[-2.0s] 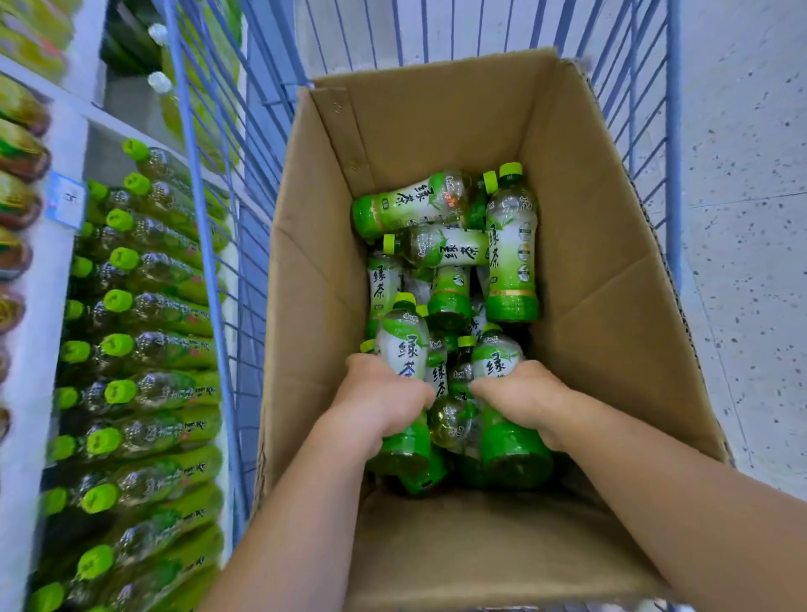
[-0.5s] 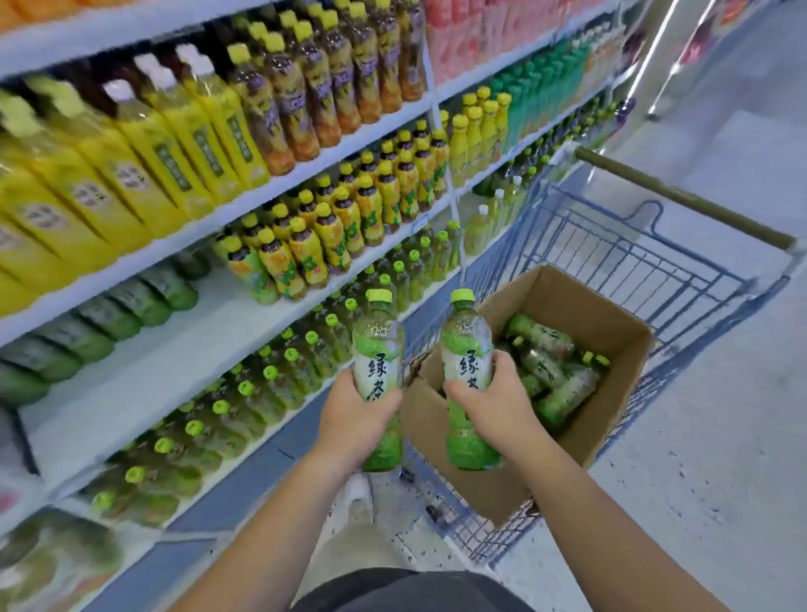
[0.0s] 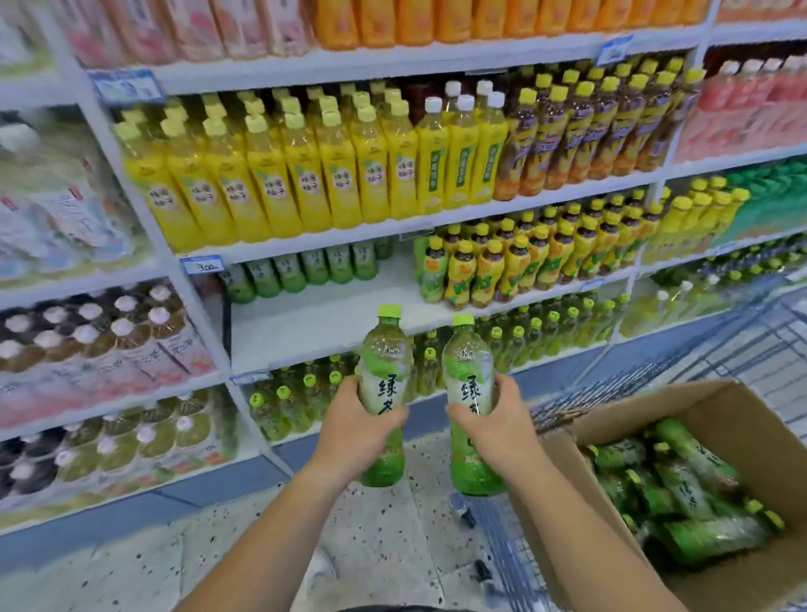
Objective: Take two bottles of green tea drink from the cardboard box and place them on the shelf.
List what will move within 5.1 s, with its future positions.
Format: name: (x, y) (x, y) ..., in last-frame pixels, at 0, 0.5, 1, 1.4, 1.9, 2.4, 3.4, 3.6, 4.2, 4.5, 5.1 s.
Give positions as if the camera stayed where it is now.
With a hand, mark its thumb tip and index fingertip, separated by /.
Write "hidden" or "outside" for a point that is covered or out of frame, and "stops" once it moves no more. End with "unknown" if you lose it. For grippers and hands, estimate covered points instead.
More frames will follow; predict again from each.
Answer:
green tea bottle: (383, 394) (302, 336) (328, 315) (338, 283) (344, 284) (345, 283) (349, 281) (344, 279) (255, 288) (237, 287) (234, 285)
green tea bottle: (470, 404) (363, 337) (377, 309) (388, 278) (395, 273) (396, 249) (385, 252) stops
left hand: (401, 407)/(379, 385) (318, 350)/(302, 335) (337, 326)/(327, 315) (351, 298)/(341, 287) (358, 302)/(346, 284) (353, 318)/(344, 302) (353, 315)/(343, 300) (349, 316)/(340, 301) (267, 324)/(255, 312) (252, 325)/(234, 322) (255, 327)/(231, 319)
right hand: (442, 398)/(473, 373) (350, 341)/(376, 326) (370, 316)/(381, 301) (379, 289)/(394, 273) (384, 293)/(399, 275) (388, 279)/(400, 266) (367, 287)/(370, 271) (333, 303)/(337, 284) (251, 311)/(253, 292) (236, 306)/(241, 289) (234, 307)/(241, 294)

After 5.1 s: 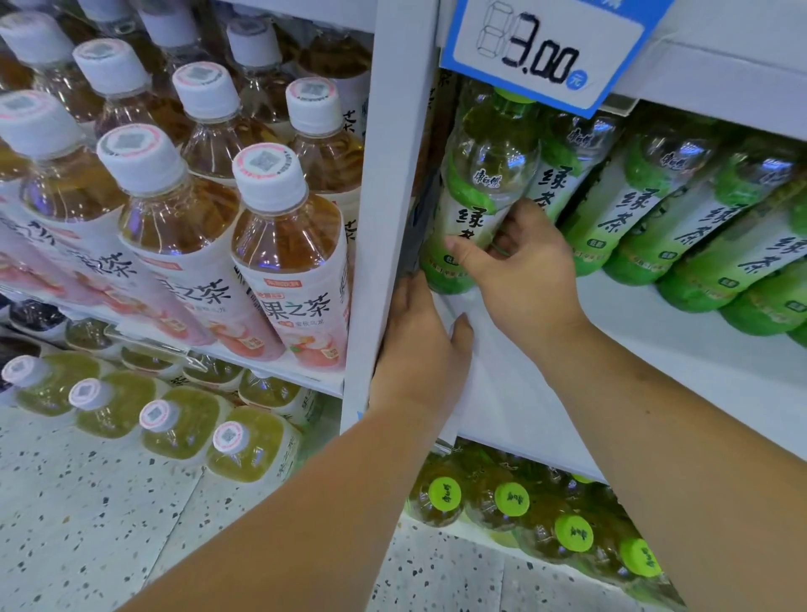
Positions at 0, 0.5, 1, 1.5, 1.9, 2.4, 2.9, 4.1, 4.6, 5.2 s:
green tea bottle: (479, 192) (477, 215) stops
left hand: (461, 311)/(420, 263) (477, 343)/(441, 300) outside/(464, 548) unknown
right hand: (450, 244)/(478, 223) (521, 295)/(534, 293) outside unknown

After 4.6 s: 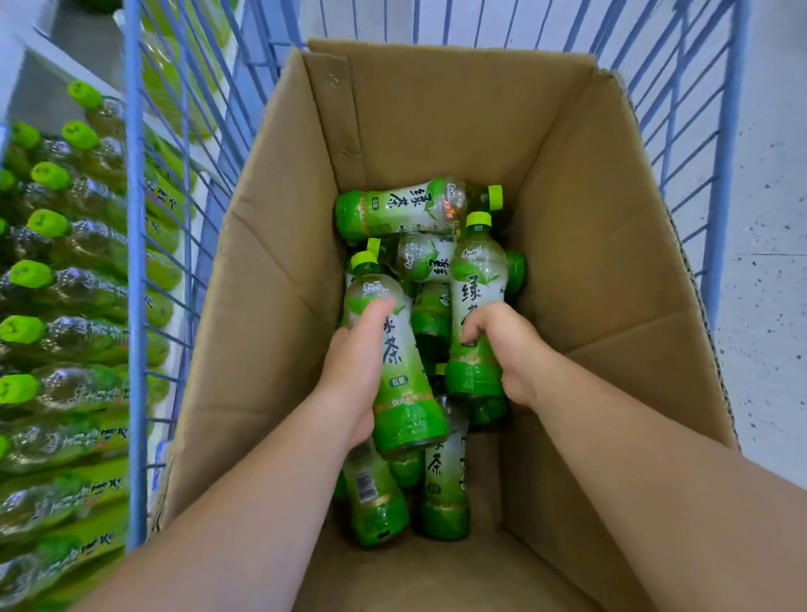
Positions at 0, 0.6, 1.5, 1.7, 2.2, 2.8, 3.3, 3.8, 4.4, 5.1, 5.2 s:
green tea bottle: (388, 353) (361, 360) hidden hidden hidden hidden hidden hidden hidden hidden hidden
green tea bottle: (477, 309) (500, 341) hidden hidden hidden hidden hidden hidden hidden hidden hidden
left hand: (405, 304)/(406, 327) (411, 356)/(378, 316) unknown

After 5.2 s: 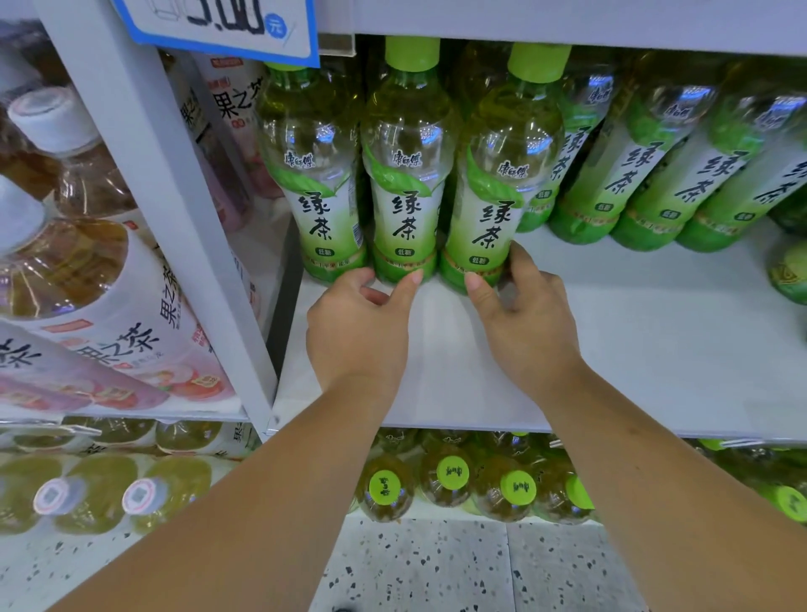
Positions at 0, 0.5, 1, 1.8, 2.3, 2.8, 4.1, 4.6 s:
green tea bottle: (407, 172) (409, 199) stops
green tea bottle: (504, 177) (494, 201) stops
left hand: (411, 264)/(368, 262) (404, 282)/(367, 264) (418, 325)/(396, 300) unknown
right hand: (472, 274)/(495, 242) (469, 280)/(492, 250) (544, 342)/(541, 320) unknown

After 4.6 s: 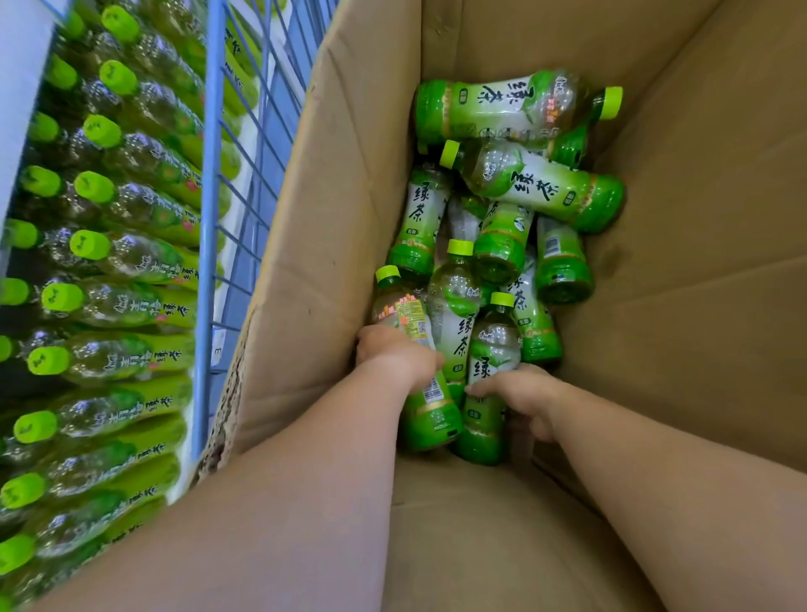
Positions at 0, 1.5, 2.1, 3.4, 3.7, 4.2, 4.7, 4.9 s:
green tea bottle: (414, 360) (397, 315) hidden hidden hidden hidden outside outside
green tea bottle: (489, 379) outside hidden hidden hidden outside outside outside
left hand: (446, 358)/(384, 342) (496, 367)/(372, 265) unknown
right hand: (463, 396)/(473, 380) (680, 337)/(686, 312) unknown

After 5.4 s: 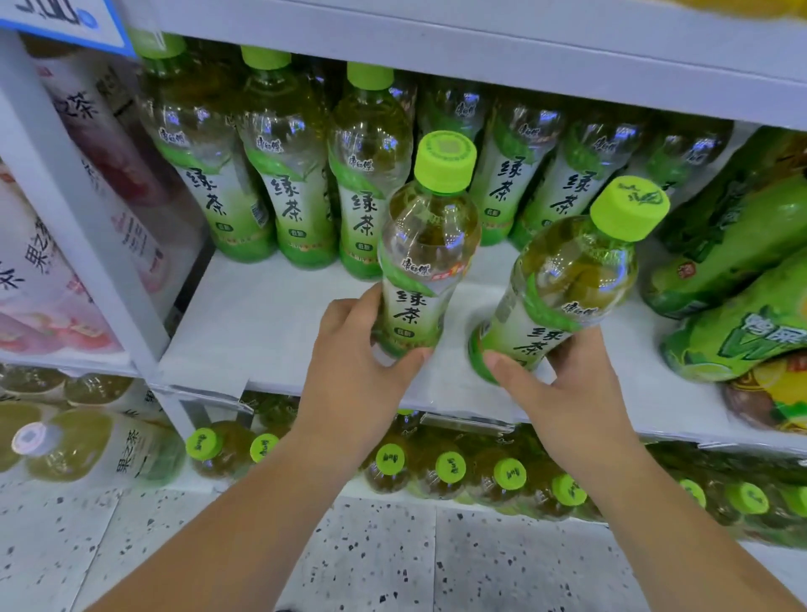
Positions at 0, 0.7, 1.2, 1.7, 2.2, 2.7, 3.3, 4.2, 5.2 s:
green tea bottle: (422, 255) (448, 213) (444, 192) (429, 203) (454, 212) (454, 212) (454, 212) (454, 212) hidden
green tea bottle: (559, 290) (547, 228) (533, 199) (528, 199) (528, 202) (524, 203) (524, 203) hidden hidden
left hand: (428, 348)/(400, 292) (430, 311)/(407, 268) (437, 286)/(406, 281) (434, 282)/(406, 298) (428, 288)/(402, 278) (431, 336)/(416, 303) (456, 556)/(424, 477) unknown
right hand: (488, 362)/(520, 312) (489, 321)/(511, 287) (483, 289)/(511, 256) (481, 282)/(509, 253) (483, 285)/(513, 251) (511, 329)/(515, 310) outside/(653, 542) unknown

